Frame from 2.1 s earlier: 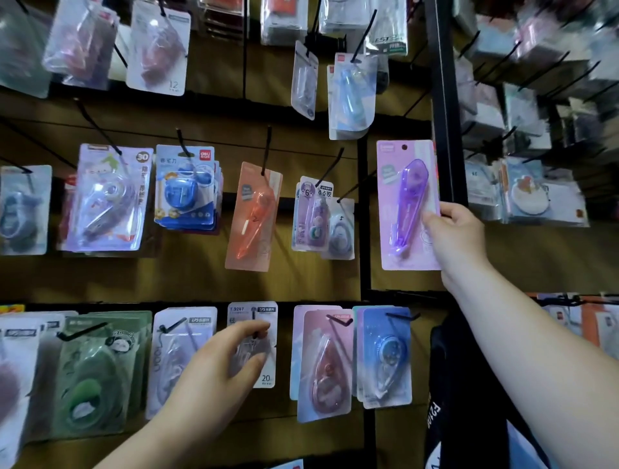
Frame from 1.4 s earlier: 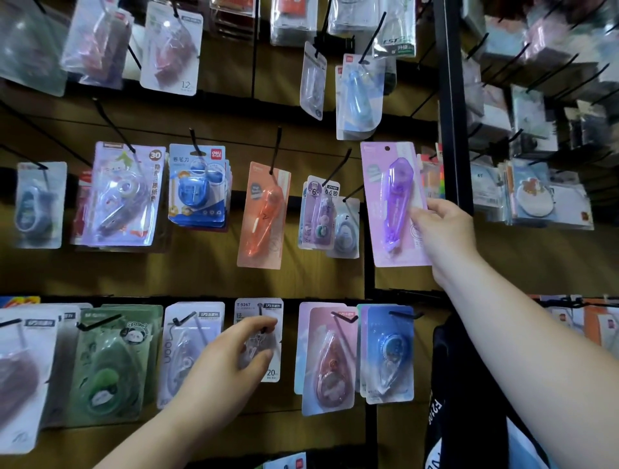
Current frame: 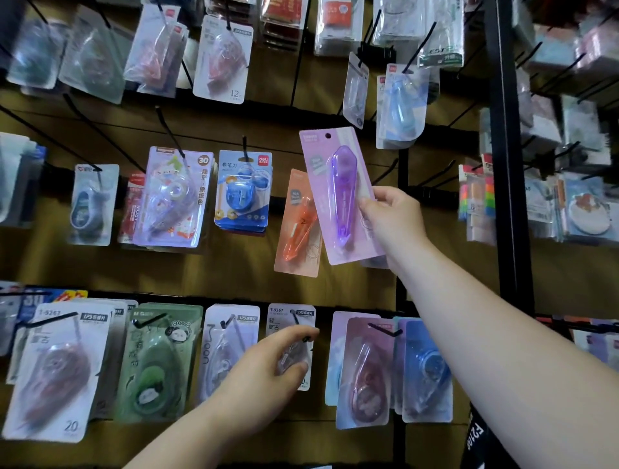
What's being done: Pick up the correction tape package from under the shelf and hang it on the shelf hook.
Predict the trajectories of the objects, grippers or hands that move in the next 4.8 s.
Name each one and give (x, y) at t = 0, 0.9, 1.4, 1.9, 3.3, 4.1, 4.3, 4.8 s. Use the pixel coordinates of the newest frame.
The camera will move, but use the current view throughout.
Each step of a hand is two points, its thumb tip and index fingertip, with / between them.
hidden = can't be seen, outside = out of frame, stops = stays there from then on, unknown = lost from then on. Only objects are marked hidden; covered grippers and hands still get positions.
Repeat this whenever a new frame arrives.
purple correction tape package: (341, 195) (310, 226) (311, 240) stops
left hand: (308, 351)/(324, 325) (306, 353)/(320, 333) (299, 420)/(318, 390) outside outside outside outside outside
right hand: (357, 194)/(353, 192) (330, 232)/(326, 232) (346, 335)/(333, 324) outside outside outside outside outside

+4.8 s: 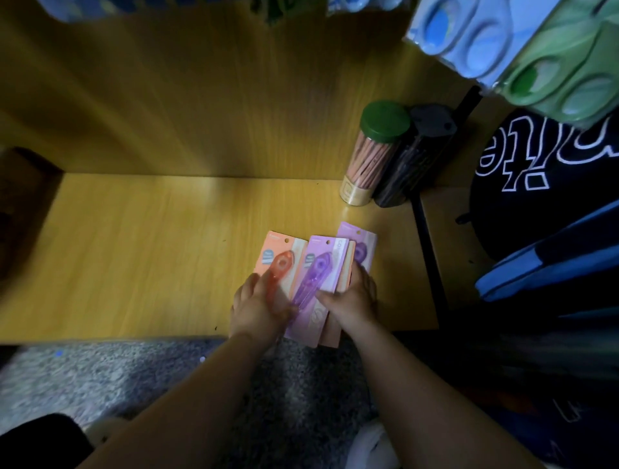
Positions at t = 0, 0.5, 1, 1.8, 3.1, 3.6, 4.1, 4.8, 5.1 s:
orange correction tape package: (279, 269) (245, 298) (243, 306) (272, 285) hidden hidden hidden hidden hidden
purple correction tape package: (317, 285) (289, 300) (293, 302) (307, 305) hidden hidden hidden hidden hidden
orange correction tape package: (342, 287) (320, 294) (323, 295) (319, 278) hidden hidden hidden hidden hidden
purple correction tape package: (358, 251) (329, 256) (329, 257) (329, 260) hidden hidden hidden hidden hidden
left hand: (297, 304)/(266, 266) (219, 343)/(185, 330) (236, 349)/(224, 331) (286, 303)/(278, 285) unknown
right hand: (314, 292)/(346, 260) (292, 305)/(319, 264) (297, 308)/(322, 269) (317, 296)/(335, 269) unknown

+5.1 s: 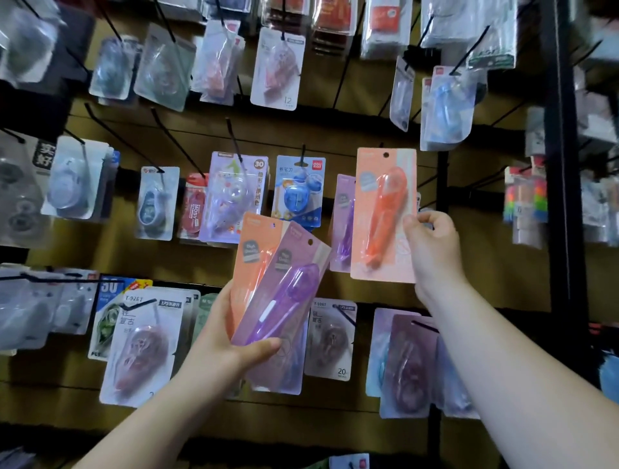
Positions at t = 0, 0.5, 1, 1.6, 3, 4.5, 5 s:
orange correction tape package: (385, 215) (385, 199) (384, 199) (373, 218) (373, 202) hidden hidden
purple correction tape package: (281, 301) (289, 299) (289, 293) (295, 292) (387, 293) (368, 218) (356, 209)
orange correction tape package: (252, 271) (264, 272) (267, 267) (274, 264) (367, 290) (305, 269) (338, 277)
purple correction tape package: hidden hidden hidden hidden hidden (326, 247) (350, 248)
left hand: (286, 342)/(259, 280) (286, 340)/(261, 270) (284, 335)/(261, 272) (300, 327)/(262, 262) (354, 324)/(328, 277) (293, 295)/(282, 254) (317, 302)/(302, 258)
right hand: (405, 213)/(411, 216) (403, 192)/(408, 200) (394, 197)/(396, 201) (390, 211)/(389, 217) (387, 289)/(382, 289) (397, 222)/(406, 212) (330, 282)/(340, 289)

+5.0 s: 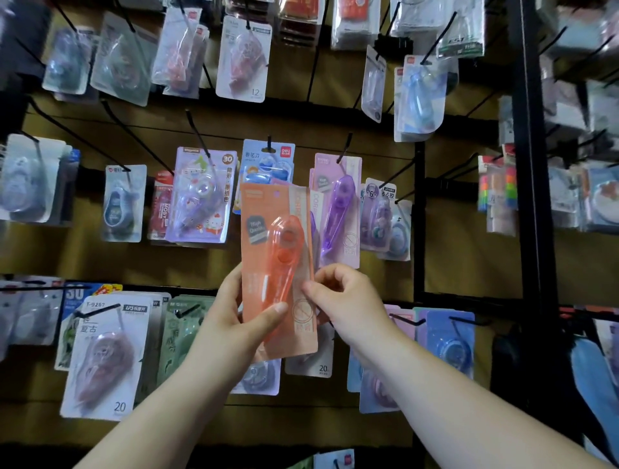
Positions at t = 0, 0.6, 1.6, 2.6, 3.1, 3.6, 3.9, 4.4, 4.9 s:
orange correction tape package: (279, 271) (345, 210) (345, 203) (333, 212) (324, 204) stops
purple correction tape package: (315, 242) (271, 261) (261, 261) (257, 263) (284, 261) (326, 241) (359, 201) (347, 191) (343, 209)
left hand: (283, 299)/(266, 254) (252, 292)/(244, 256) (242, 295)/(228, 248) (236, 296)/(221, 253) (266, 297)/(251, 250) (285, 295)/(280, 260) (279, 314)/(273, 264) (276, 328)/(277, 295) (277, 328)/(275, 298)
right hand: (297, 277)/(306, 284) (372, 220)/(373, 221) (369, 209)/(371, 216) (360, 215)/(361, 214) (322, 246)/(319, 252) (337, 241)/(327, 242) (371, 198)/(357, 203) (354, 185)/(351, 204) (355, 210)/(349, 216)

